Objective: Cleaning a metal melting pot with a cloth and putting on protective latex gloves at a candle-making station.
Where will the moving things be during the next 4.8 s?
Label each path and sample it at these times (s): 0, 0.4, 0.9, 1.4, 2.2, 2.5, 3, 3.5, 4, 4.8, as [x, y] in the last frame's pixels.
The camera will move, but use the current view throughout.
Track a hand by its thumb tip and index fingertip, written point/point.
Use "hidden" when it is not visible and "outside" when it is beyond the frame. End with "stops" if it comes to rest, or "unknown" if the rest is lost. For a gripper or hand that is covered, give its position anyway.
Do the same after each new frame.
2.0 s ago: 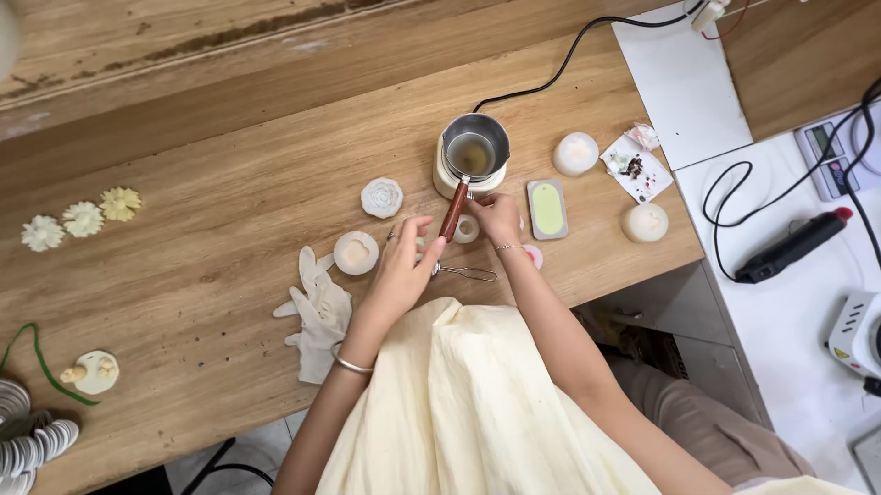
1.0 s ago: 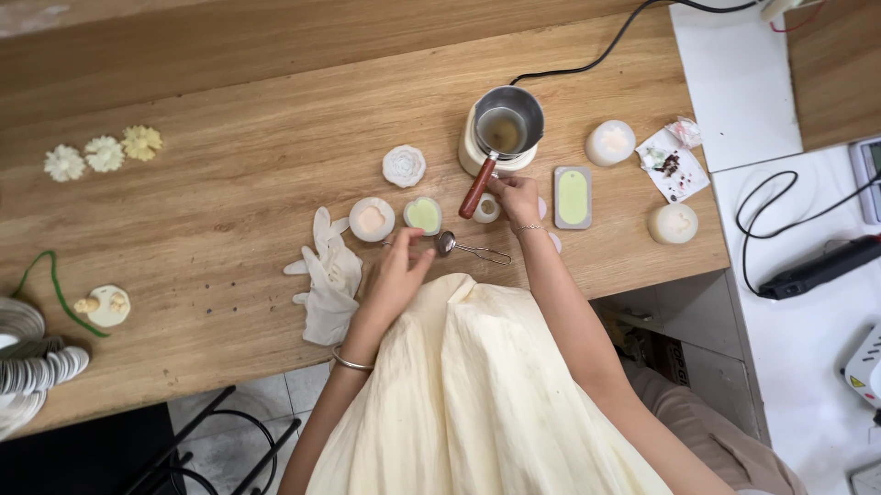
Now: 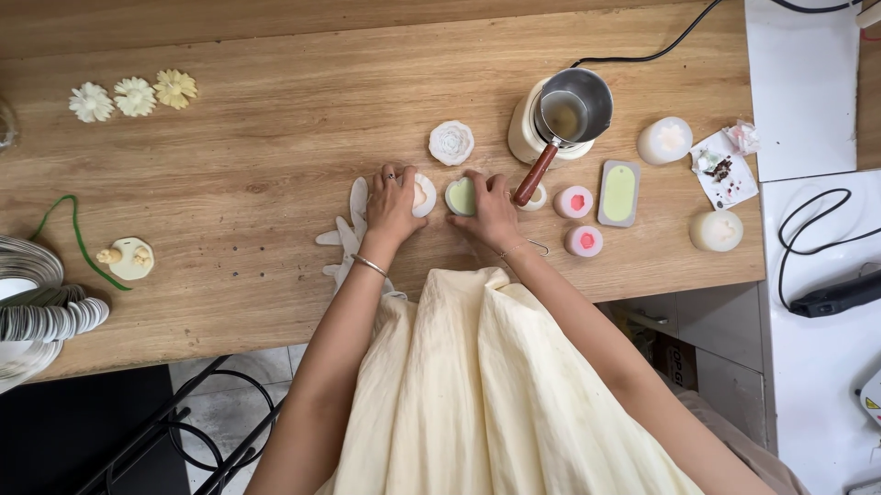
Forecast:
white silicone flower mold: [450, 142] [450, 142] [453, 141] [541, 125] [579, 114] [586, 112] [580, 115] [569, 106] [579, 101] [565, 99]
left hand: [423, 224]/[413, 171] [451, 200]/[412, 143] [447, 131]/[433, 130] [534, 106]/[521, 115] [580, 85]/[587, 71] [580, 85]/[595, 74] [585, 84]/[593, 67] [577, 93]/[584, 88] [576, 85]/[571, 83] [551, 79]/[565, 79]
right hand: [451, 224]/[470, 167] [453, 223]/[484, 186] [560, 202]/[554, 201] [567, 122]/[570, 102] [614, 109]/[613, 100] [624, 107]/[628, 94] [609, 115]/[604, 98] [599, 84]/[589, 82] [614, 97]/[614, 88] [598, 90]/[589, 86]

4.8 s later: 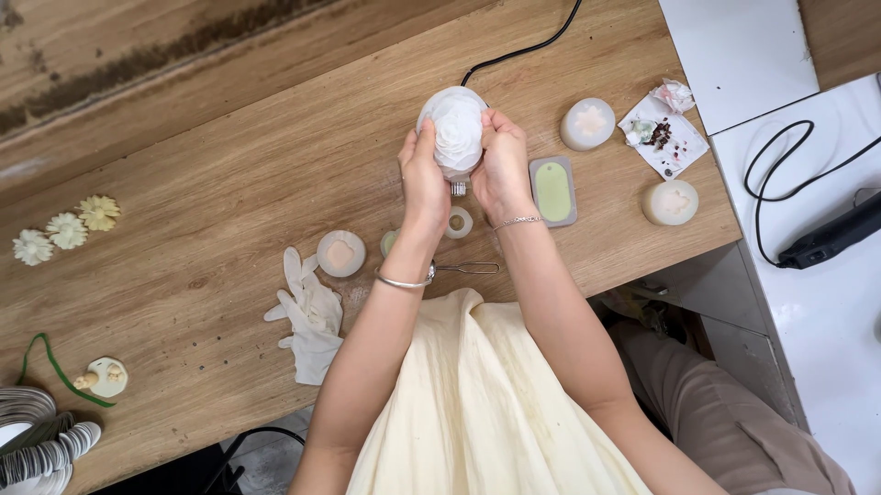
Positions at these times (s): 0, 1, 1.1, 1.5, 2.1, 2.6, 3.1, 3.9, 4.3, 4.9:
white silicone flower mold: [454, 129] [458, 128] [459, 128] [457, 106] [439, 116] [395, 147] [390, 202] [301, 267] [292, 265] [383, 166]
metal spoon with wire handle: [454, 268] [454, 268] [454, 268] [454, 268] [454, 268] [454, 268] [454, 268] [454, 268] [448, 251] [438, 226]
left hand: [422, 122]/[442, 113] [431, 101]/[475, 94] [437, 100]/[480, 95] [446, 82]/[451, 88] [433, 89]/[431, 107] [379, 119]/[384, 135] [371, 182]/[385, 190] [264, 256]/[308, 258] [291, 293]/[320, 292] [352, 143]/[374, 148]
right hand: [482, 114]/[470, 113] [468, 146]/[455, 119] [466, 142]/[452, 123] [479, 121]/[468, 124] [505, 275]/[505, 272] [512, 273]/[511, 267] [510, 272]/[511, 263] [565, 211]/[564, 206] [574, 191]/[571, 187] [457, 243]/[460, 225]

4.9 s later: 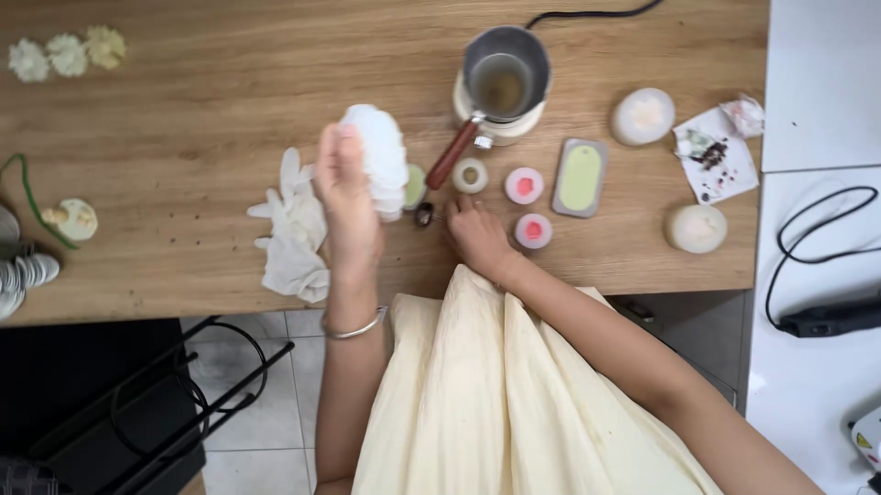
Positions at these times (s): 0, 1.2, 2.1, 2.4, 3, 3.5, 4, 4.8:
white silicone flower mold: [376, 159] [406, 87] [412, 85] stops
metal spoon with wire handle: [432, 214] [449, 93] [444, 90] [447, 83] [445, 86] [447, 85] [441, 85] [435, 87]
left hand: [343, 132]/[368, 138] [393, 61]/[388, 74] [403, 58]/[393, 69] [407, 60]/[396, 70] [403, 58]/[395, 72] [403, 57]/[397, 73] [402, 48]/[401, 69] [404, 48]/[404, 68]
right hand: [450, 234]/[455, 216] [450, 104]/[447, 120] [442, 100]/[446, 118] [444, 97]/[451, 114] [443, 99]/[461, 110] [443, 99]/[457, 110] [439, 104]/[452, 117] [432, 109]/[455, 119]

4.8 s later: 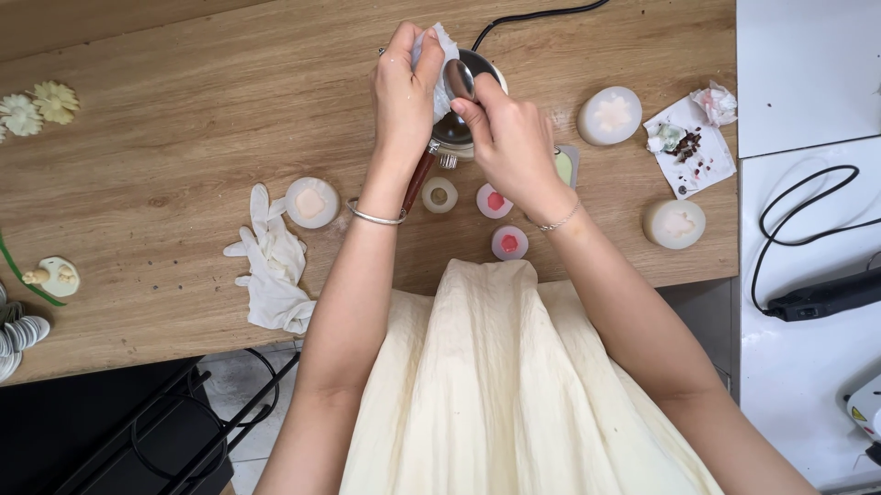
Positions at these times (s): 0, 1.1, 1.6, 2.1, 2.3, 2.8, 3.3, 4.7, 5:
white silicone flower mold: [438, 70] [438, 62] [443, 58] [443, 48] [438, 46] [436, 44] [435, 51] [431, 60] [435, 61]
left hand: [432, 32]/[429, 53] [435, 32]/[424, 43] [432, 15]/[428, 41] [424, 11]/[430, 19] [416, 8]/[423, 21] [411, 5]/[421, 16] [404, 8]/[412, 37] [397, 13]/[418, 49] [404, 8]/[418, 51]
right hand: [454, 103]/[478, 115] [466, 88]/[465, 102] [458, 101]/[480, 114] [460, 98]/[475, 109] [458, 94]/[478, 107] [459, 100]/[482, 116] [462, 107]/[484, 123] [469, 98]/[487, 107] [481, 98]/[498, 100]

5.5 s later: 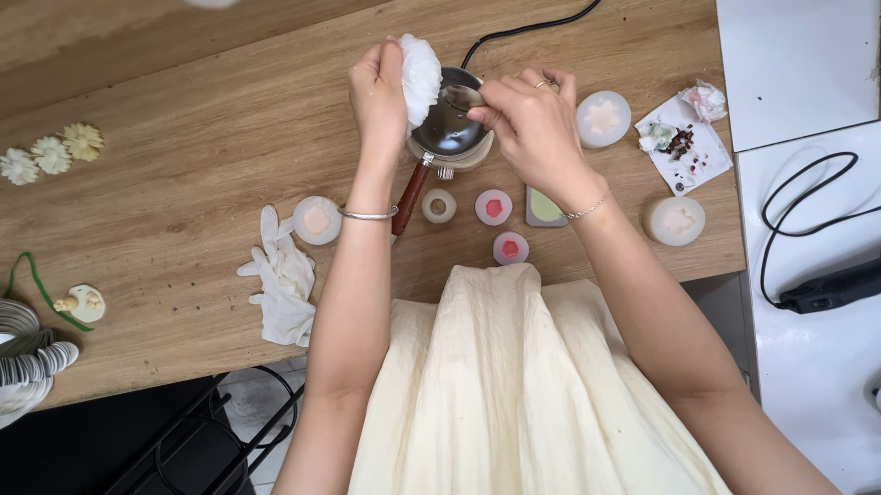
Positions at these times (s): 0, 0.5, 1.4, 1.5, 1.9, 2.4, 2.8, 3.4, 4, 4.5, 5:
white silicone flower mold: [420, 80] [425, 89] [421, 90] [420, 89] [422, 87] [419, 80] [420, 88] [421, 96] [430, 93] [427, 96] [422, 95]
metal spoon with wire handle: [463, 98] [452, 90] [442, 100] [447, 104] [448, 110] [457, 109] [450, 114] [470, 96] [464, 84] [467, 80] [471, 83]
left hand: [391, 36]/[411, 68] [396, 48]/[418, 74] [391, 49]/[415, 74] [391, 47]/[414, 74] [394, 41]/[408, 77] [387, 38]/[405, 73] [393, 43]/[418, 71] [404, 48]/[429, 78] [408, 48]/[435, 74] [401, 53]/[430, 74] [399, 50]/[427, 77]
right hand: [471, 111]/[487, 114] [461, 102]/[468, 104] [449, 114]/[466, 119] [453, 118]/[472, 127] [454, 124]/[479, 135] [464, 118]/[478, 126] [465, 119]/[469, 119] [473, 110]/[483, 111] [463, 100]/[474, 111] [474, 97]/[484, 106] [467, 102]/[487, 112]

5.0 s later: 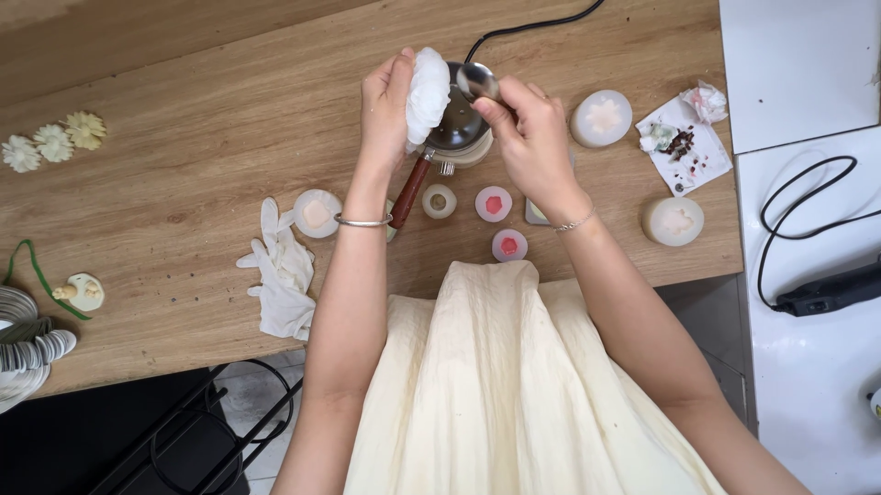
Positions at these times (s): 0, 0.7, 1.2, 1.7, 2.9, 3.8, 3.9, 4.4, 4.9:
white silicone flower mold: [427, 94] [445, 114] [446, 119] [445, 110] [438, 96] stops
metal spoon with wire handle: [478, 83] [465, 108] [463, 105] [470, 105] [475, 106] [476, 98] [477, 99] stops
left hand: [405, 48]/[432, 75] [443, 54]/[434, 94] [444, 56]/[434, 102] [435, 47]/[434, 91] [414, 42]/[424, 80] [418, 43]/[423, 78] [419, 44]/[423, 79] [424, 46]/[425, 72] [423, 44]/[424, 69]
right hand: [473, 102]/[493, 112] [479, 112]/[490, 114] [476, 113]/[485, 112] [466, 124]/[482, 134] [469, 124]/[491, 140] [466, 112]/[473, 127] [469, 110]/[470, 125] [469, 103]/[460, 131] [475, 102]/[467, 127]

